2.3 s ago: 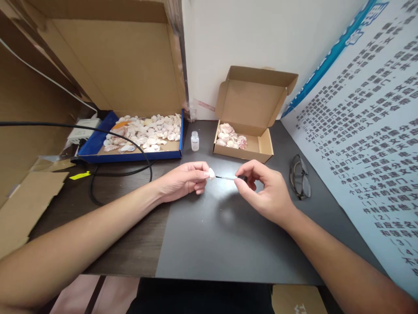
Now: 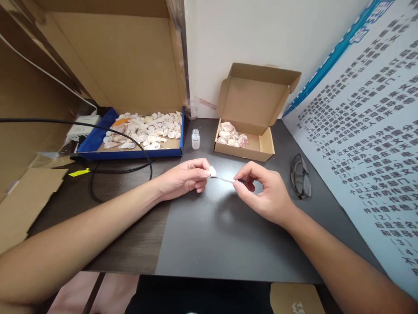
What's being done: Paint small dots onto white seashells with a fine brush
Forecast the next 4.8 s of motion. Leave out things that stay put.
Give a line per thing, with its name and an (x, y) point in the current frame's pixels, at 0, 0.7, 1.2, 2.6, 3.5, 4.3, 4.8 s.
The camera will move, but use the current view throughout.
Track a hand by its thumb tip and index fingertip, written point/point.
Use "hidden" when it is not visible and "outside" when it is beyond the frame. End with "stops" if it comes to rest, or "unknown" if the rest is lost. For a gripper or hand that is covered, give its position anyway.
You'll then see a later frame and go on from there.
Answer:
right hand: (235, 185)/(239, 187) (237, 181)/(243, 177) (236, 183)/(245, 178) (234, 187)/(244, 182) stops

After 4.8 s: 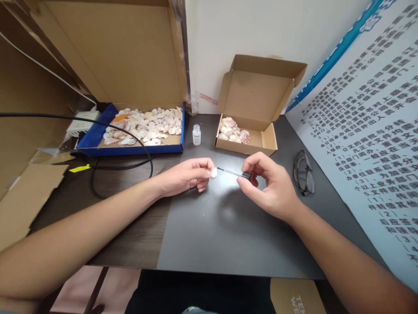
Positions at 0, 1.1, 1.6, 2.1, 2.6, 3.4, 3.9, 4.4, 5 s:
right hand: (238, 183)/(246, 179) (236, 185)/(244, 182) (237, 179)/(251, 176) (235, 182)/(247, 178) (238, 178)/(250, 176) (235, 183)/(247, 180) (236, 182)/(248, 179) (239, 179)/(250, 178) (245, 175)/(251, 175)

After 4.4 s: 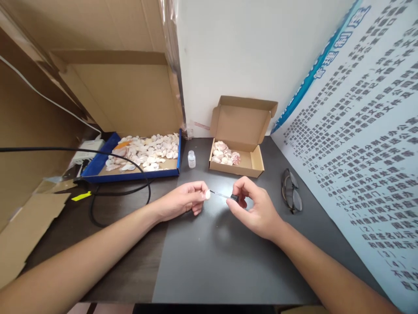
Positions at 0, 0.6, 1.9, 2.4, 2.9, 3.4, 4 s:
right hand: (229, 201)/(239, 200) (235, 196)/(240, 197) (228, 189)/(230, 191) (227, 192)/(230, 193) stops

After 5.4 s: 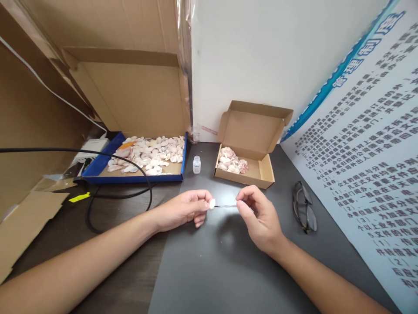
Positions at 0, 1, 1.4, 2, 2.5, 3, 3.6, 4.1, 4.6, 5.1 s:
right hand: (235, 202)/(237, 205) (234, 205)/(233, 206) (234, 204)/(235, 206) (231, 208)/(239, 208) (232, 212)/(239, 213) (232, 211)/(239, 212) (232, 210)/(239, 211) (235, 208)/(239, 209) (231, 212)/(237, 211) (233, 204)/(237, 205)

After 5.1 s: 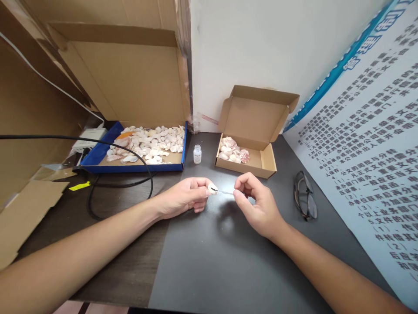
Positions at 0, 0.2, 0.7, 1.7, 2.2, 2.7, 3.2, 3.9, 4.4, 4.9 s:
fine brush with black cap handle: (228, 193) (230, 192) (231, 189) (229, 190) (231, 191) (233, 192) (236, 188) (231, 192) stops

